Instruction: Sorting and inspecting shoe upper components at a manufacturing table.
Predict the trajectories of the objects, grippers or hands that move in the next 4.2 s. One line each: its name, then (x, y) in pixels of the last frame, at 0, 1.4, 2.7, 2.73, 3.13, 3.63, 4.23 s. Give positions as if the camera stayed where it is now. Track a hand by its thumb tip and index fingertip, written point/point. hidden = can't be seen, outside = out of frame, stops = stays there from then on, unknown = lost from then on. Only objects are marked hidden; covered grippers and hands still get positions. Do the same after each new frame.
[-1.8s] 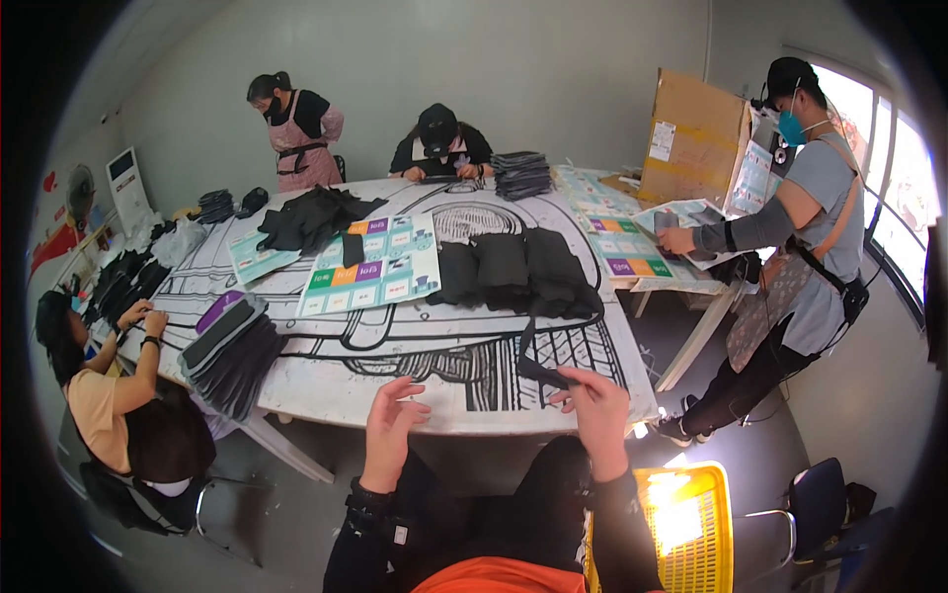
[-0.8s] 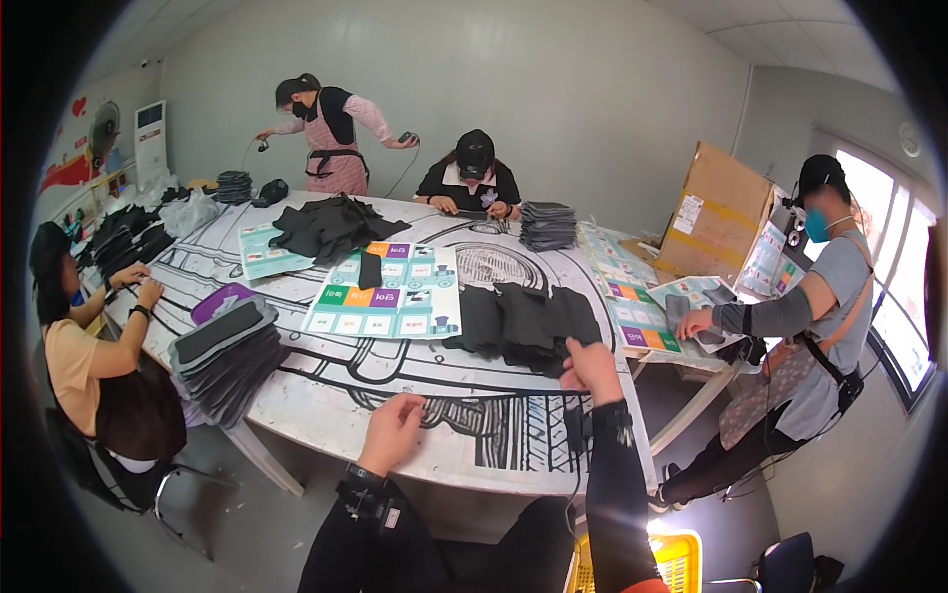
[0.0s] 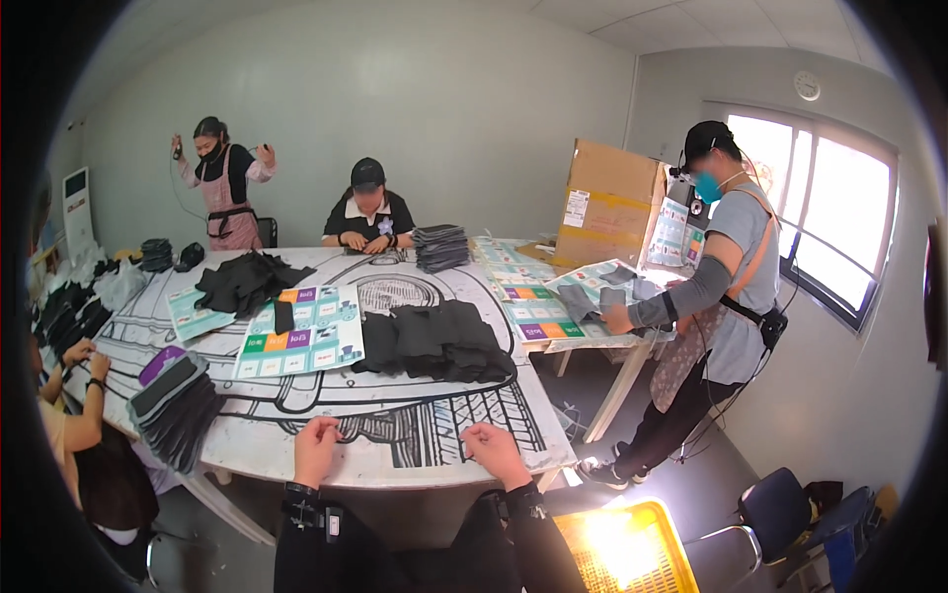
printed sheet carrying grey shoe pieces: (604, 294) (604, 294) (345, 324) (344, 323) (327, 276) (309, 239) (295, 227)
printed sheet with colored squares: (302, 331) (302, 331) (302, 331) (302, 331) (319, 350) (310, 322) (388, 267)
left hand: (330, 430)/(335, 423) (315, 414)/(315, 407) (284, 363)/(292, 364) (283, 363)/(291, 364) (259, 325)/(271, 322) (239, 298)/(249, 293) (225, 291)/(233, 284)
right hand: (463, 435)/(463, 439) (480, 433)/(478, 435) (369, 412)/(370, 414) (360, 405)/(361, 408) (333, 357)/(329, 365) (333, 315)/(336, 309) (433, 287)/(431, 283)

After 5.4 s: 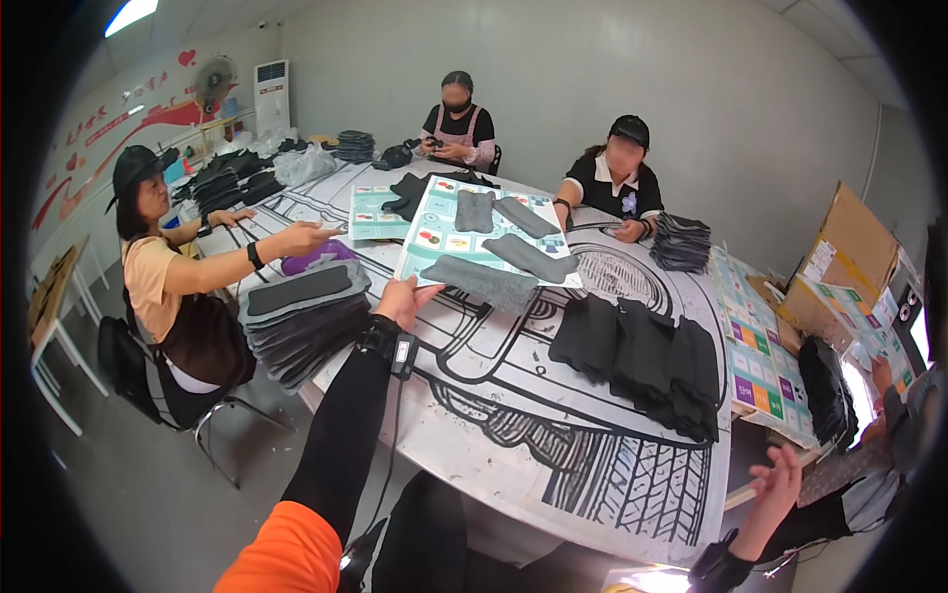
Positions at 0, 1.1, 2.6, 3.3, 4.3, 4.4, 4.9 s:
printed sheet carrying grey shoe pieces: (486, 237) (399, 206) (305, 214) stops
teal printed sheet with fruit pictures: (376, 213) (376, 213) (376, 213) (386, 217) (445, 171) (449, 165) (435, 73)
left hand: (416, 275)/(424, 273) (372, 246)/(369, 237) (405, 258)/(390, 252) (392, 240)/(387, 238) (426, 123)/(424, 127) (418, 98)/(418, 101) (171, 106)/(205, 29)
right hand: (785, 457)/(786, 445) (686, 496)/(683, 494) (682, 507)/(677, 505) (680, 510)/(676, 508) (678, 499)/(674, 499) (679, 498)/(674, 498) outside/(659, 566)

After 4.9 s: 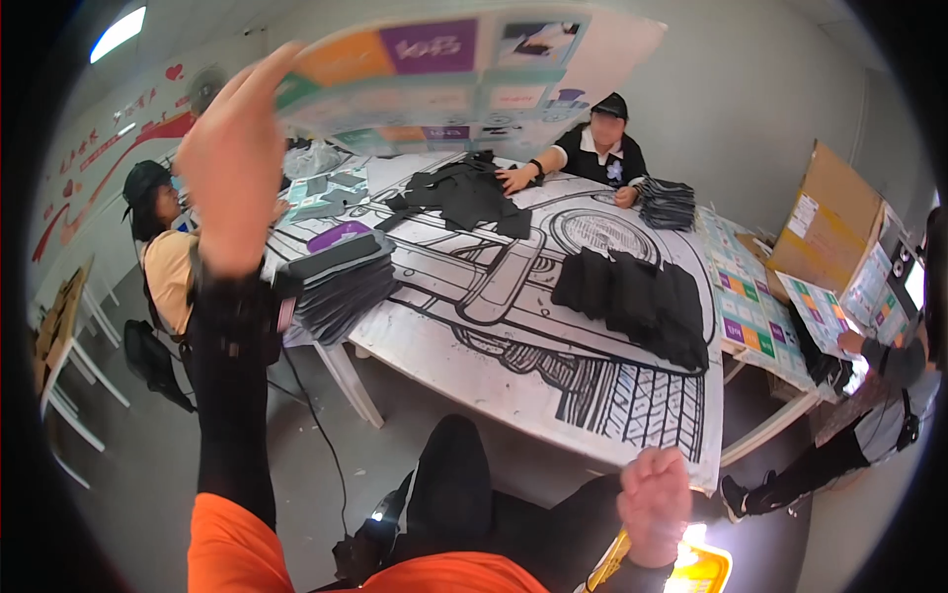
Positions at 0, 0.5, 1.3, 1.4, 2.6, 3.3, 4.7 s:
teal printed sheet with fruit pictures: (452, 86) (461, 437) (482, 470) (482, 470) (529, 457) (616, 350) (762, 315)
left hand: (261, 105)/(292, 52) (294, 490)/(289, 487) (381, 530)/(391, 522) (386, 527)/(397, 519) (405, 524)/(411, 507) (494, 459)/(499, 429) (491, 369)/(495, 361)
right hand: (661, 492)/(659, 458) outside (606, 563)/(597, 521) (610, 564)/(601, 523) (580, 539)/(587, 511) (636, 519)/(630, 490) (739, 372)/(741, 364)

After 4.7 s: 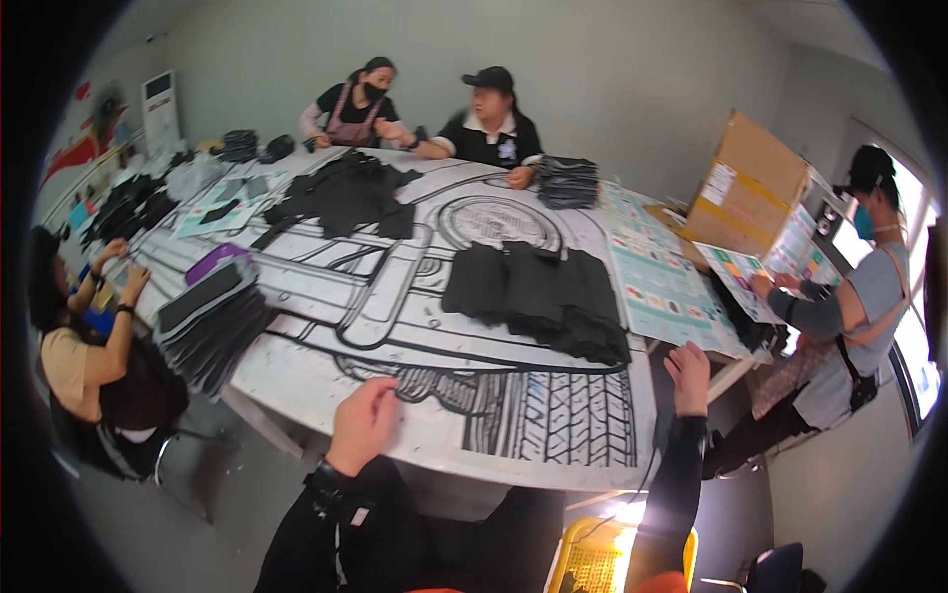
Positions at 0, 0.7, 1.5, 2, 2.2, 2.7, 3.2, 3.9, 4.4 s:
left hand: (399, 393)/(403, 384) (410, 385)/(418, 383) (395, 375)/(405, 376) (393, 373)/(404, 373) (394, 375)/(404, 375) (391, 381)/(398, 380) (398, 386)/(404, 392) (413, 382)/(421, 382) (405, 370)/(415, 372)
right hand: (690, 354)/(692, 343) (590, 421)/(586, 414) unknown

